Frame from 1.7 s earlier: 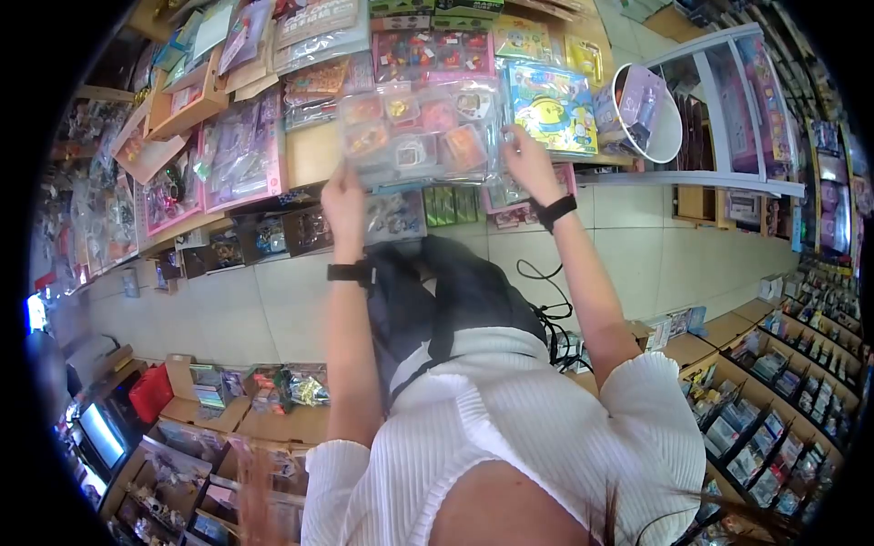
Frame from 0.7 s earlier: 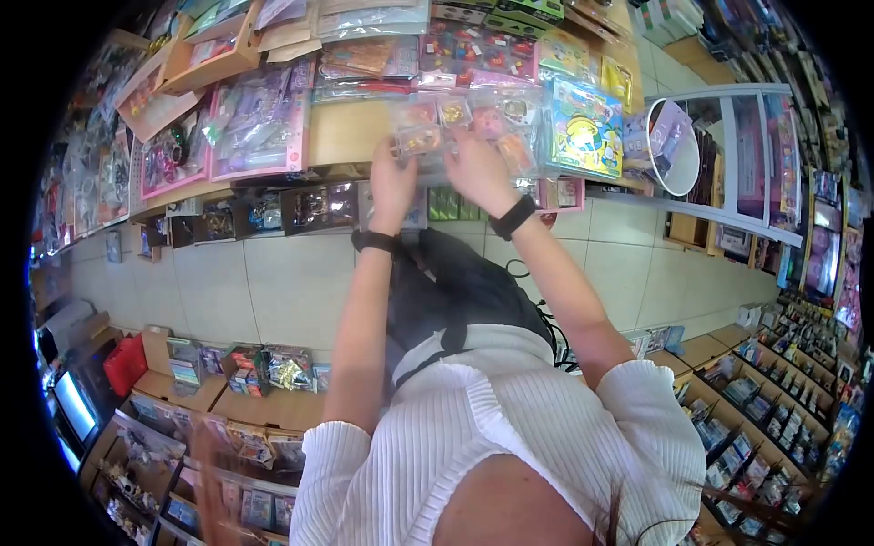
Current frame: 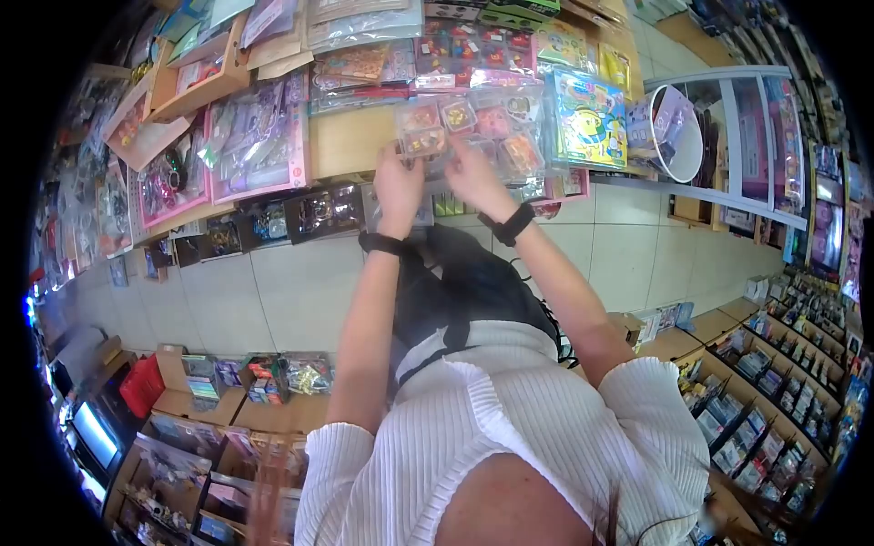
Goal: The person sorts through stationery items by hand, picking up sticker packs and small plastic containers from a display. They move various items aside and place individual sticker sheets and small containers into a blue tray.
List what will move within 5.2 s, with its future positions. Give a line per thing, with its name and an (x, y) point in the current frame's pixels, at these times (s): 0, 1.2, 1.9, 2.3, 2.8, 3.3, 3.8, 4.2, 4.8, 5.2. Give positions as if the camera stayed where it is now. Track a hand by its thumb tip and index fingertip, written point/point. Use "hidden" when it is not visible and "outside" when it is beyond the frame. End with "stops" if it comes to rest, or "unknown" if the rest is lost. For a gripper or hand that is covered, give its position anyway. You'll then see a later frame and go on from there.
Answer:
small clear container with white stickers: (477, 163) (477, 163) (474, 155) (472, 151) (404, 173) (401, 178) (401, 181) (407, 177) (409, 180) (409, 184)
left hand: (420, 158)/(403, 145) (428, 166)/(398, 144) (472, 161)/(473, 138) (463, 155)/(450, 139) (393, 172)/(377, 160) (391, 180)/(379, 170) (391, 181)/(379, 171) (395, 180)/(384, 171) (408, 174)/(394, 162) (411, 183)/(395, 172)
right hand: (452, 162)/(450, 137) (483, 114)/(488, 99) (543, 152)/(553, 136) (560, 143)/(570, 135) (514, 127)/(511, 111) (479, 154)/(471, 128) (489, 148)/(480, 132) (491, 136)/(495, 123) (479, 156)/(476, 154) (475, 159)/(474, 159)

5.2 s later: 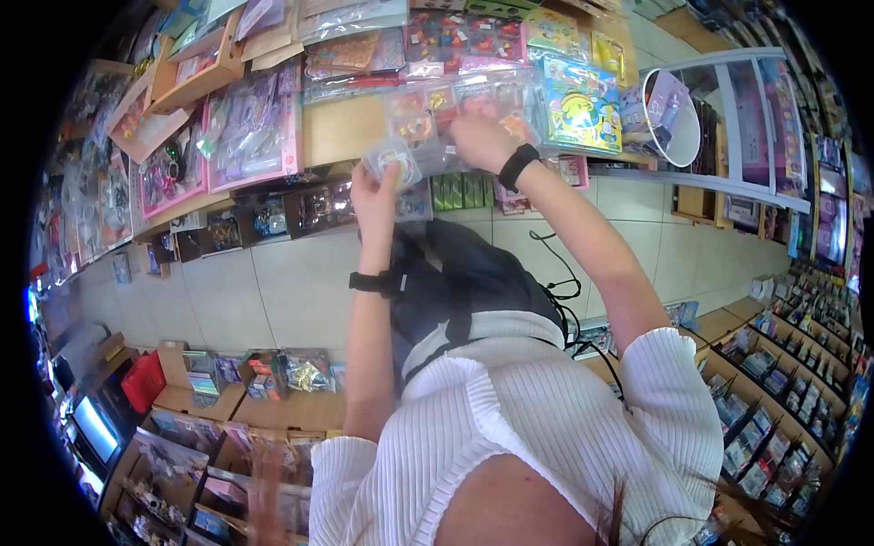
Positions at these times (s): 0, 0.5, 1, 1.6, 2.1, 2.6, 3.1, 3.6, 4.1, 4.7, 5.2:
small clear container with white stickers: (392, 164) (389, 168) (393, 170) (399, 172) (399, 174) (437, 158) (424, 153) (424, 157) stops
small clear container with yellow and pink stickers: hidden hidden hidden hidden hidden hidden (532, 112) (469, 133) (458, 149) stops
left hand: (395, 164)/(381, 155) (392, 167)/(377, 158) (396, 168)/(382, 159) (405, 170)/(390, 159) (390, 170)/(395, 162) (429, 151)/(422, 140) (467, 157)/(455, 159) (406, 161)/(410, 149) (399, 173)/(389, 155) (409, 172)/(391, 149) (410, 173)/(391, 150)
right hand: (462, 141)/(462, 142) (464, 149)/(464, 150) (506, 123)/(497, 118) (565, 102)/(554, 94) (595, 90)/(590, 81) (482, 134)/(476, 114) (540, 119)/(549, 95) (481, 132)/(486, 107) (477, 146)/(478, 131) (477, 135)/(474, 128) (477, 114)/(470, 106)

